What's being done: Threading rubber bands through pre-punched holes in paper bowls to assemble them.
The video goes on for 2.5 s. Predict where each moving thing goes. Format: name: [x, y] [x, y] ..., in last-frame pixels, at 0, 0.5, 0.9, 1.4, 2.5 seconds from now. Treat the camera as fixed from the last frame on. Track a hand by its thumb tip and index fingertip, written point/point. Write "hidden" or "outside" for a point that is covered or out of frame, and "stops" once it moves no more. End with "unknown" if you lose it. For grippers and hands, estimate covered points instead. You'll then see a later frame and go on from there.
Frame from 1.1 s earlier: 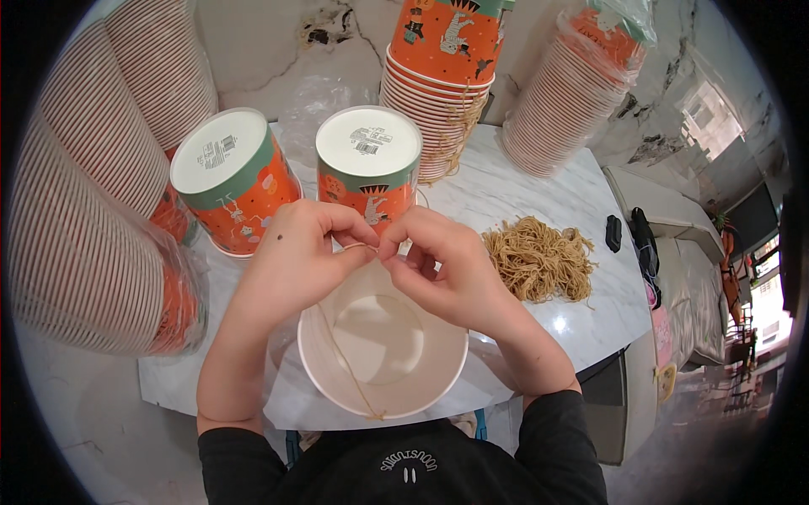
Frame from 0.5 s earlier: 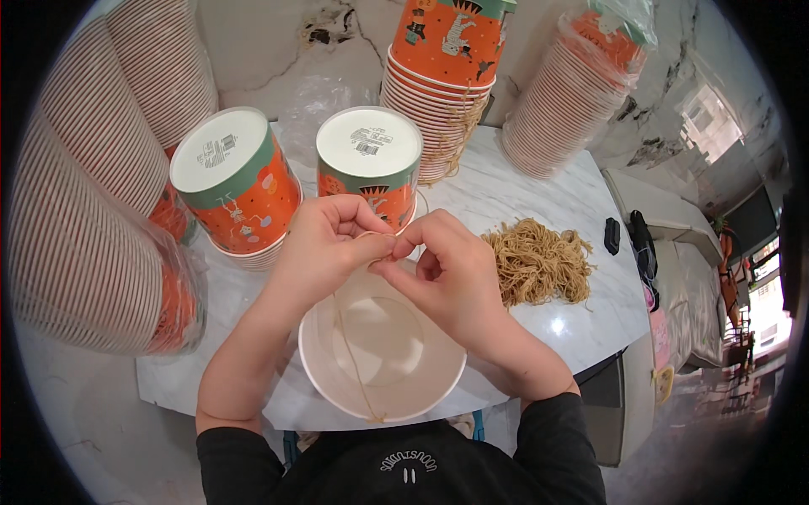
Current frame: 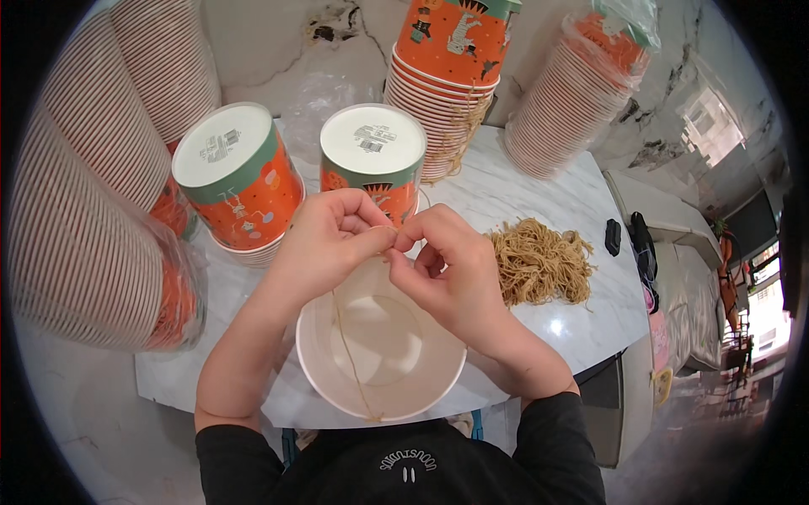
right hand: [397, 260]/[405, 248] [398, 261]/[406, 248] [403, 242]/[413, 238] [402, 239]/[416, 218] [395, 239]/[399, 235]

